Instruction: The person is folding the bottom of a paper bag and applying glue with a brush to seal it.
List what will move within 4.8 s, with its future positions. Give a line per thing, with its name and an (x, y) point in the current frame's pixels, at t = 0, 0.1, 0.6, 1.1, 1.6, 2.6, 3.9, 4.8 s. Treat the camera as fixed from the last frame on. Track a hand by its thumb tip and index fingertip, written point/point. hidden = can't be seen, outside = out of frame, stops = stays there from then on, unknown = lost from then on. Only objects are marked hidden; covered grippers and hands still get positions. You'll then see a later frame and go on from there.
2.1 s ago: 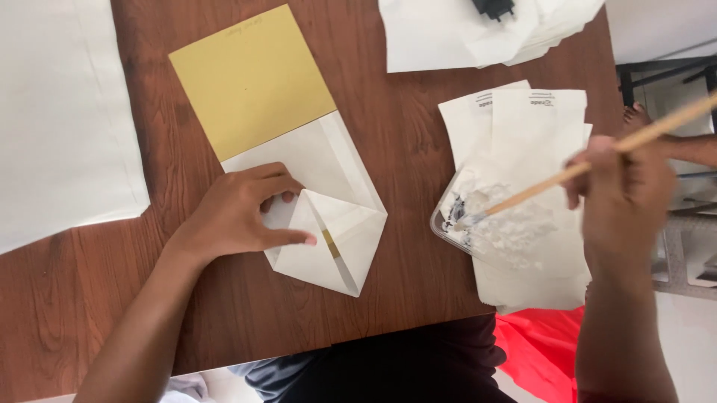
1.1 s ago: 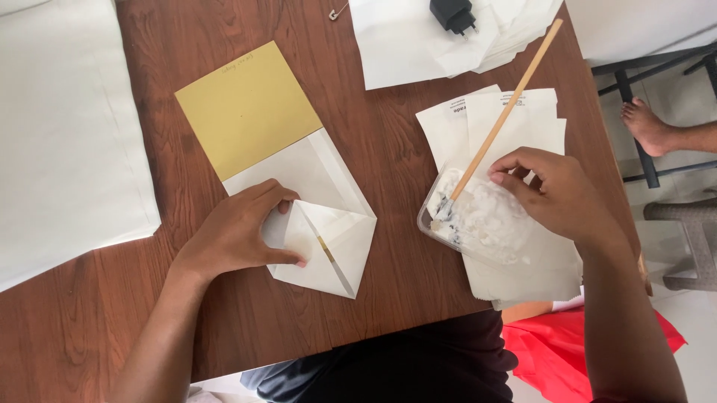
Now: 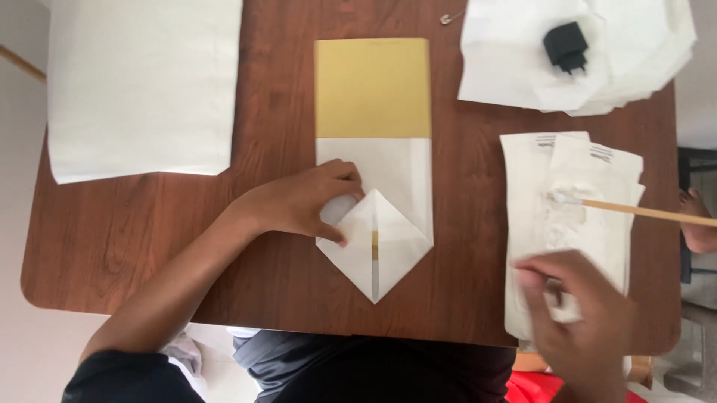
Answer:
left hand: (343, 246)/(364, 211) (345, 245)/(362, 213) (349, 222)/(349, 212) (346, 224)/(348, 222) (351, 221)/(346, 221) (348, 224)/(339, 221) (347, 274)/(371, 240) (324, 256)/(317, 262)
right hand: (528, 268)/(518, 270) (450, 249)/(443, 244) (393, 218)/(391, 211) (401, 221)/(395, 221) (379, 226)/(380, 236) (377, 239)/(369, 242) (380, 269)/(386, 236) (386, 286)/(380, 254)

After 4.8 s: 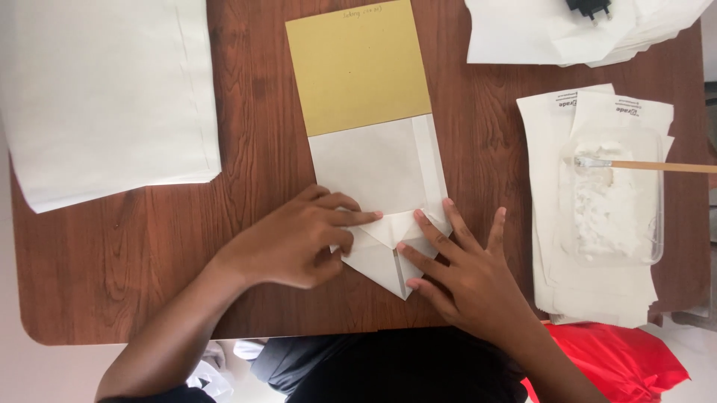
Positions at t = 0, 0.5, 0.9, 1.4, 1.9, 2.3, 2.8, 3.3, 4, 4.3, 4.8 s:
wooden-handled glue brush: (659, 167) (659, 167) (659, 167) (674, 174) (697, 241) (683, 256) (672, 264) (682, 251) (641, 276) (580, 309) (535, 332)
left hand: (340, 260)/(333, 267) (352, 193)/(352, 180) (358, 208)/(360, 191) (521, 319)/(541, 302) (590, 273)/(592, 251) (596, 255)/(592, 248) (576, 249)/(593, 248) (579, 253)/(595, 249) (501, 275)/(488, 272) (391, 256)/(392, 245) (387, 269)/(402, 242)
right hand: (409, 283)/(399, 249) outside outside outside outside outside outside outside (686, 287)/outside (642, 313)/(617, 308) (562, 338)/(538, 329)

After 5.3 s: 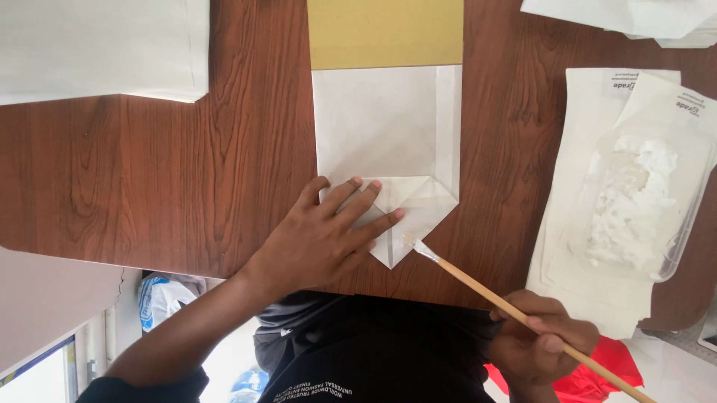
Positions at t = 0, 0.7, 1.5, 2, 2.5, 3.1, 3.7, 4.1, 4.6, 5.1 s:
wooden-handled glue brush: (529, 321) (553, 329) (537, 324) (549, 329) (528, 327) (503, 333) (542, 331) (558, 307) (565, 304) (581, 314)
left hand: (378, 245)/(401, 210) (384, 263)/(398, 212) (381, 253)/(401, 212) (379, 237)/(398, 213) (362, 219)/(401, 213) (365, 212)/(398, 200) (373, 216)/(399, 201) (391, 267)/(396, 202) stops
right hand: (554, 335)/(539, 320) (560, 328)/(542, 322) (566, 340)/(550, 326) (547, 328)/(526, 316) (530, 326)/(502, 314) (498, 330)/(480, 316) (558, 338)/(540, 326) (561, 300)/(540, 301) (571, 295)/(548, 295) (588, 312)/(574, 304)

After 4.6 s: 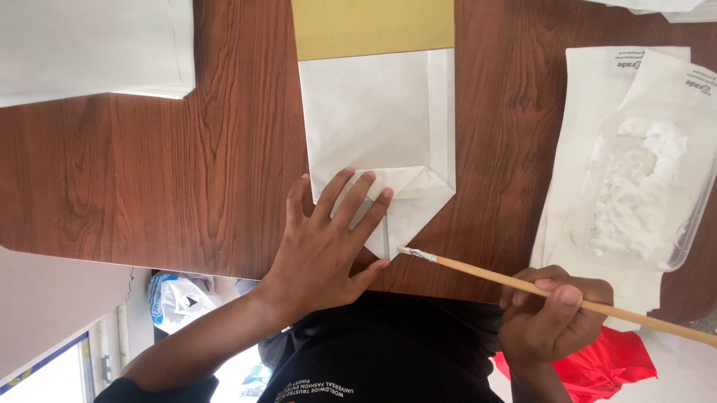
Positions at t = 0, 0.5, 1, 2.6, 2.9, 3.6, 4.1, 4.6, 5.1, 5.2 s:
wooden-handled glue brush: (560, 297) (576, 307) (567, 328) hidden hidden (695, 161) stops
white paper bag: (379, 144) (380, 144) (381, 143) (385, 157) (386, 158) (381, 162) (374, 158) stops
left hand: (390, 261)/(388, 192) (390, 262)/(390, 193) (390, 261)/(390, 194) (356, 225)/(361, 212) (352, 209)/(351, 206) (353, 243)/(357, 213) (352, 242)/(354, 207) (347, 239)/(351, 206) (353, 254)/(354, 216) (353, 248)/(355, 218)
right hand: (571, 287)/(548, 288) (589, 305)/(575, 296) (545, 306)/(534, 294) unknown

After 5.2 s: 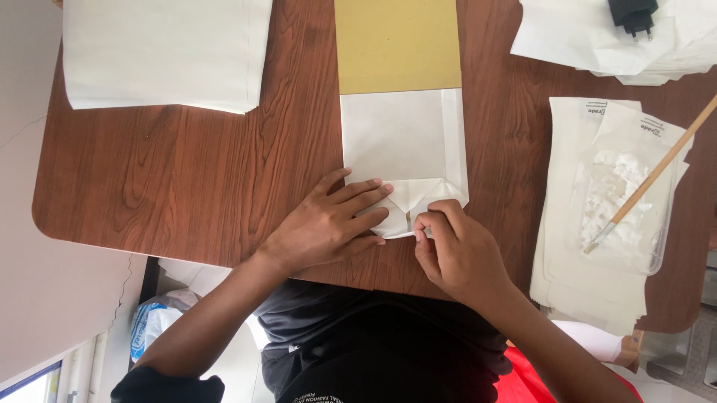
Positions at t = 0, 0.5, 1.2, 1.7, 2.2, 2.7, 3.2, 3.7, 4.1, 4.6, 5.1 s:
left hand: (383, 242)/(387, 215) (383, 238)/(388, 217) (379, 242)/(395, 230) (376, 247)/(393, 228) (371, 244)/(395, 232) (394, 241)/(403, 204) (394, 227)/(402, 203) (404, 207)/(410, 180) (401, 208)/(406, 177) (401, 208)/(408, 209) (411, 259)/(412, 229)
right hand: (421, 233)/(423, 233) (421, 247)/(416, 243) (423, 251)/(415, 253) (426, 245)/(417, 248) (420, 249)/(418, 247) (425, 209)/(419, 210) (422, 196)/(426, 202) (421, 190)/(431, 172) (428, 202)/(426, 179) (436, 212)/(438, 216) (435, 242)/(436, 229)

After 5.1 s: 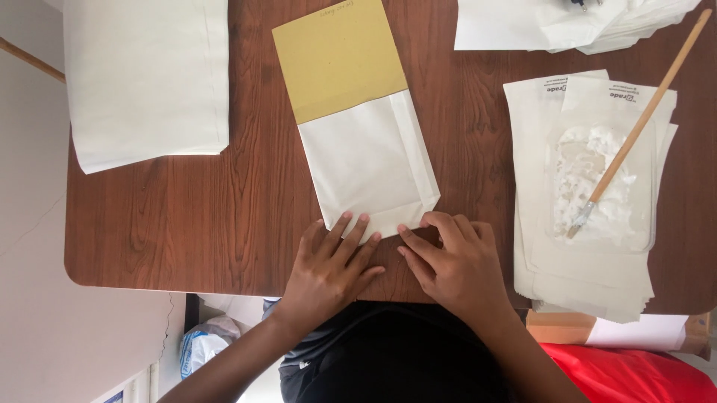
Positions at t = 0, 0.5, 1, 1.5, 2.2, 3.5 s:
white paper bag: (369, 169) (366, 168) (365, 172) (357, 231) (385, 239) (619, 140)
yellow cardboard template: (339, 59) (332, 57) (326, 45) (221, 66) (200, 48) (315, 135)
left hand: (385, 265)/(380, 236) (382, 263)/(379, 234) (359, 264)/(351, 233) (189, 169)/(196, 130) (157, 226)/(156, 190) (272, 147)/(229, 115)
right hand: (404, 245)/(402, 233) (413, 212)/(438, 191) (388, 233)/(401, 208) (415, 255)/(421, 221) (426, 257)/(431, 270) (526, 252)/(508, 274)

